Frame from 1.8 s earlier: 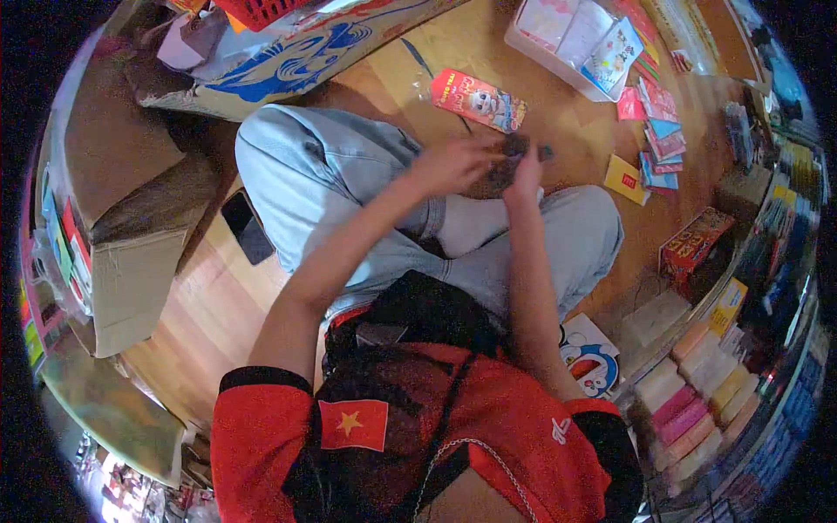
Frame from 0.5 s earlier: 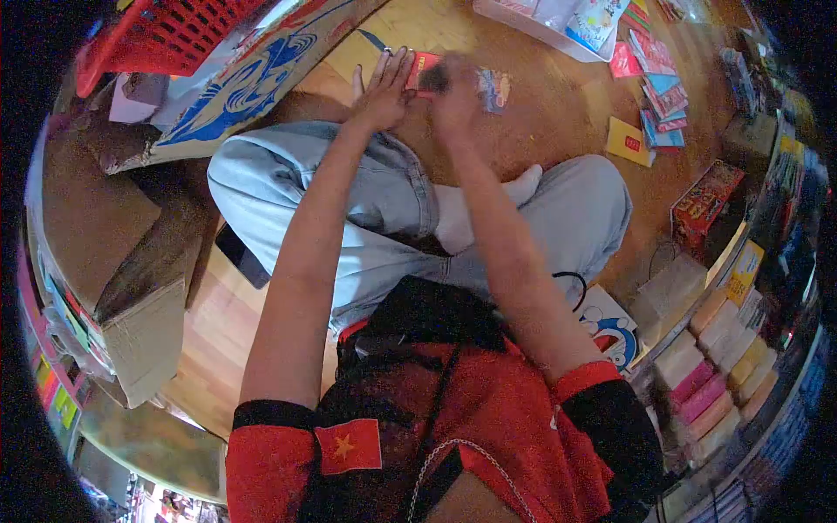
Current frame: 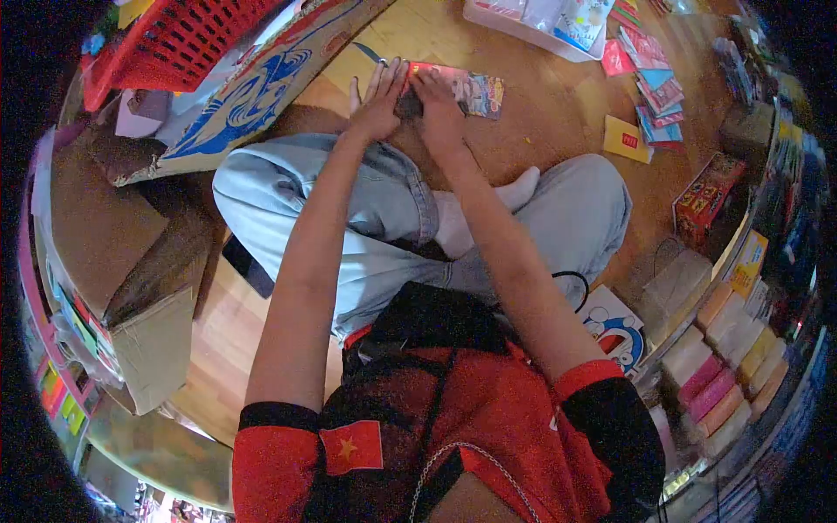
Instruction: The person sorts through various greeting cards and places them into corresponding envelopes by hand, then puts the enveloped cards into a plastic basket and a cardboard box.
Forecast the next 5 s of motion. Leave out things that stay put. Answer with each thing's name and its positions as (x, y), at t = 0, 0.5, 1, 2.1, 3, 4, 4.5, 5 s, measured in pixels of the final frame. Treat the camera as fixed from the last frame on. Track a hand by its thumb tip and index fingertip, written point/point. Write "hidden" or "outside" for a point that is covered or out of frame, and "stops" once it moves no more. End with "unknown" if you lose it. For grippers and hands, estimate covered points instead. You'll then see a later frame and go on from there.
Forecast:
red cartoon cat envelope pack: (458, 89) (455, 94) (466, 96) (487, 133) (497, 180) outside outside outside
dark gray cloth: (411, 102) (503, 113) (496, 122) (507, 127) (507, 129) (479, 123) stops
left hand: (403, 100)/(405, 68) (407, 102)/(387, 72) (422, 86)/(397, 84) (405, 88)/(391, 62) (408, 77)/(398, 57) outside outside outside
right hand: (420, 101)/(426, 74) (502, 112)/(518, 100) (487, 113)/(495, 107) (504, 104)/(502, 104) (506, 108)/(502, 105) (481, 119)/(496, 112) stops

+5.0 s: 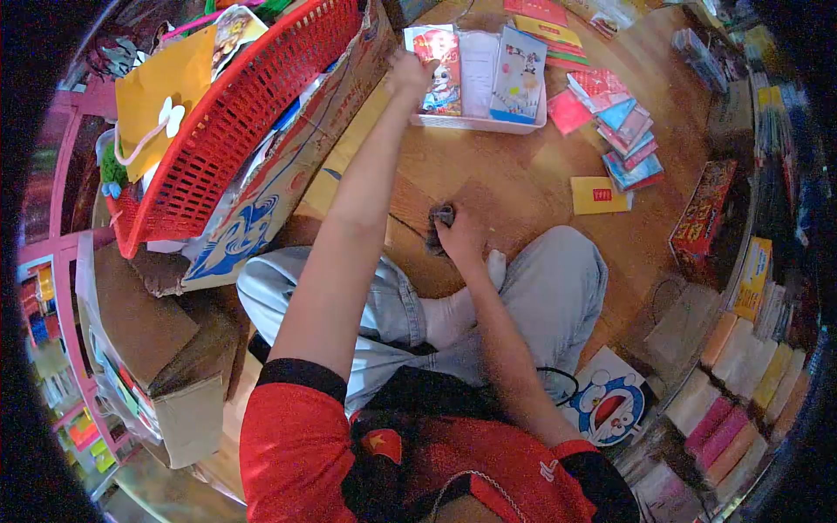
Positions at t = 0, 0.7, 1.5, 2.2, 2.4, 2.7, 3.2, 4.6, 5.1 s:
red cartoon cat envelope pack: (439, 72) (395, 189) stops
dark gray cloth: (439, 224) (439, 225) (513, 214) (513, 338) (510, 343) (507, 368) (512, 314) (517, 184) (528, 193)
white plastic basket: (477, 88) (476, 87) (442, 180) (419, 279) (423, 281) (420, 283) (419, 248) (436, 202) (436, 202)
white illustrated pack with blue edge: (519, 76) (519, 76) (519, 76) (519, 76) (519, 76) (519, 76) (519, 76) (487, 188) (492, 194)
left hand: (442, 68)/(402, 57) (449, 83)/(400, 58) (366, 197)/(366, 180) (341, 315)/(316, 292) (341, 316)/(316, 294) (340, 320)/(325, 301) (347, 279)/(337, 262) (447, 162)/(478, 132) (447, 174)/(472, 141)
right hand: (437, 220)/(451, 209) (438, 221)/(453, 207) (501, 206)/(513, 200) (506, 323)/(516, 312) (503, 329)/(516, 315) (500, 338)/(514, 323) (510, 288)/(522, 279) (501, 166)/(522, 149) (512, 175)/(515, 166)

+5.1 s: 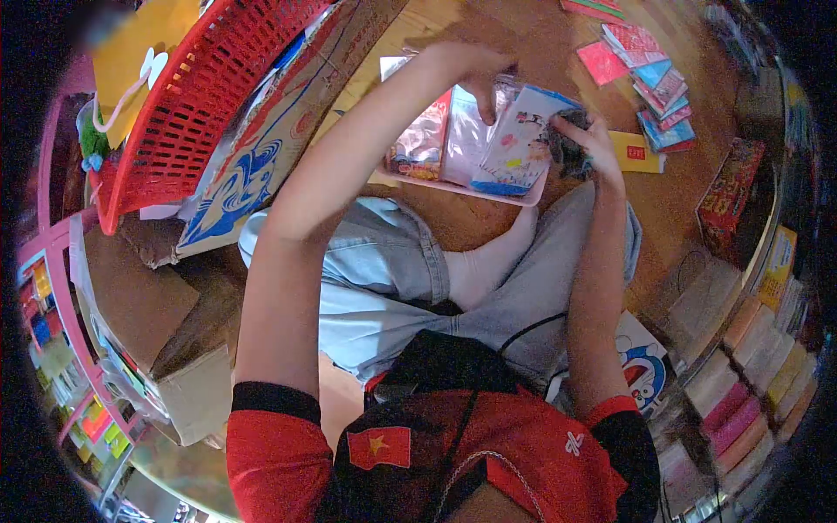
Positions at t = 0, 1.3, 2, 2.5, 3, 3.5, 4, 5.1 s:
dark gray cloth: (569, 141) (567, 139) (571, 140) (641, 184) (638, 151) (626, 212) (532, 213) (407, 157)
white plastic basket: (466, 146) (466, 146) (466, 146) (473, 138) (501, 16) stops
blue and white envelope pack: hidden hidden hidden (673, 137) (666, 130) (649, 160) (440, 138) (432, 133)
white illustrated pack with blue edge: (526, 140) (521, 136) (517, 133) (541, 5) stops
left hand: (478, 114)/(506, 80) (478, 107)/(511, 67) (487, 142)/(477, 141) (463, 192)/(495, 166) (499, 48)/(526, 30) (506, 155)/(513, 144) (417, 157)/(408, 132) (418, 192)/(388, 137)
right hand: (554, 121)/(555, 112) (551, 116)/(554, 112) (564, 114)/(575, 97) (660, 170)/(659, 167) (655, 133)/(657, 139) (641, 199)/(642, 193) (552, 186)/(556, 170) (417, 174)/(414, 153)

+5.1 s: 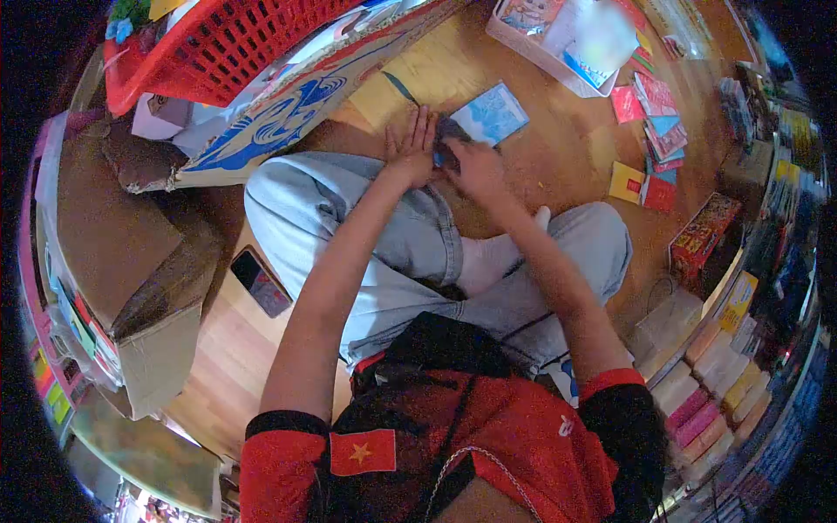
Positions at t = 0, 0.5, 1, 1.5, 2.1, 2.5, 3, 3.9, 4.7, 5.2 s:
dark gray cloth: (449, 139) (453, 132) (466, 103) (495, 95) (480, 113) (493, 99) (476, 114) (502, 96) (472, 117) (557, 146)
blue and white envelope pack: (479, 123) (479, 124) (476, 127) (472, 127) (477, 128) (476, 127) (475, 129) (472, 127) (473, 129) (509, 123)
right hand: (454, 157)/(456, 137) (463, 149)/(459, 124) (476, 134)/(465, 106) (486, 134)/(482, 105) (476, 153)/(473, 125) (476, 131)/(484, 105) (477, 151)/(474, 123) (483, 134)/(485, 102) (488, 144)/(477, 122) (559, 156)/(570, 127)

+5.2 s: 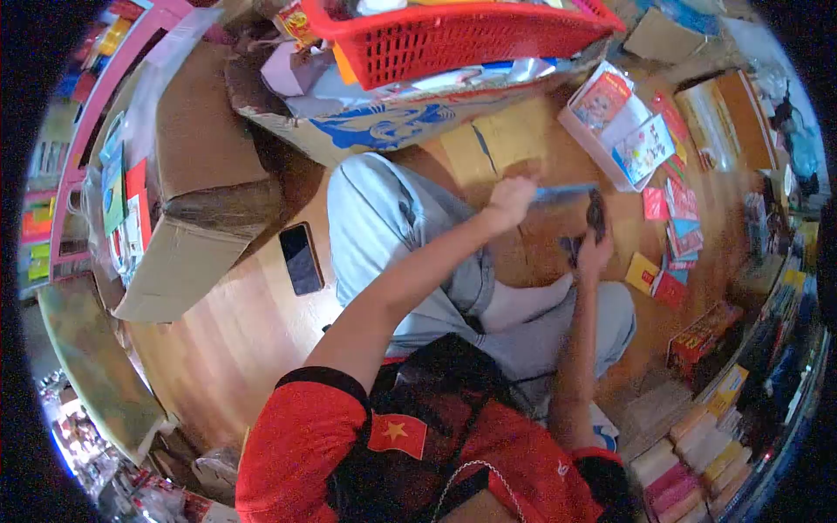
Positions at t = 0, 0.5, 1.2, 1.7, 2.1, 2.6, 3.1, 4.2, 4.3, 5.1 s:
dark gray cloth: (592, 220) (570, 210) (551, 191) (545, 187) (565, 207) (556, 193) (557, 199) (541, 185) (523, 160) (558, 195)
blue and white envelope pack: (560, 194) (536, 191) (540, 195) (540, 196) (538, 190) (537, 193) (538, 193) (539, 189) stops
left hand: (526, 202)/(526, 195) (518, 206)/(533, 193) (551, 215)/(563, 195) (540, 213)/(554, 195) (551, 229)/(566, 212) (542, 214)/(556, 197) (544, 220)/(558, 204) (537, 209)/(548, 190) (522, 189)/(532, 168) (551, 220)/(562, 204)
right hand: (592, 228)/(605, 206) (565, 205)/(587, 195) (570, 233)/(584, 208) unknown

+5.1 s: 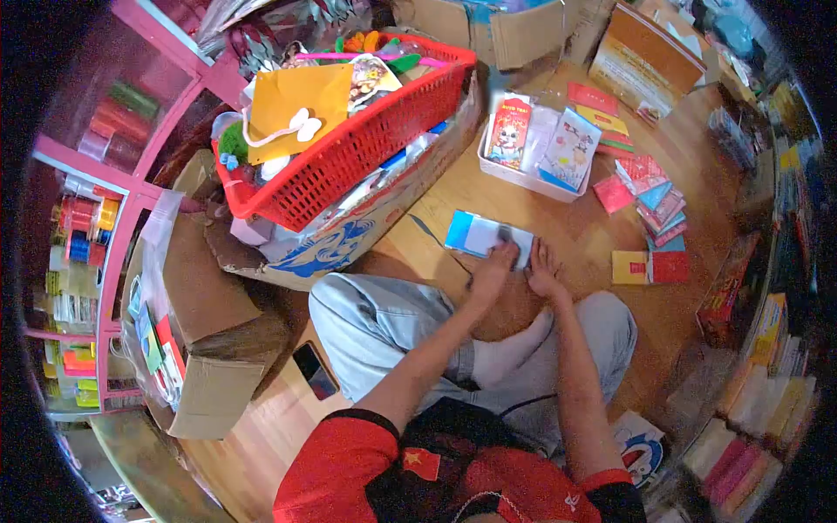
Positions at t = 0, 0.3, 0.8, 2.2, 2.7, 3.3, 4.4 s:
dark gray cloth: (504, 241) (448, 216) (451, 217) (446, 241) (469, 249) (478, 241) (499, 284)
blue and white envelope pack: (489, 239) (492, 240) (493, 241) (508, 238) (513, 114) (509, 128) (509, 128)
left hand: (506, 266)/(512, 247) (460, 236)/(461, 214) (461, 240)/(465, 221) (457, 241)/(454, 240) (475, 246)/(473, 247) (477, 239)/(475, 238) (505, 282)/(510, 280)

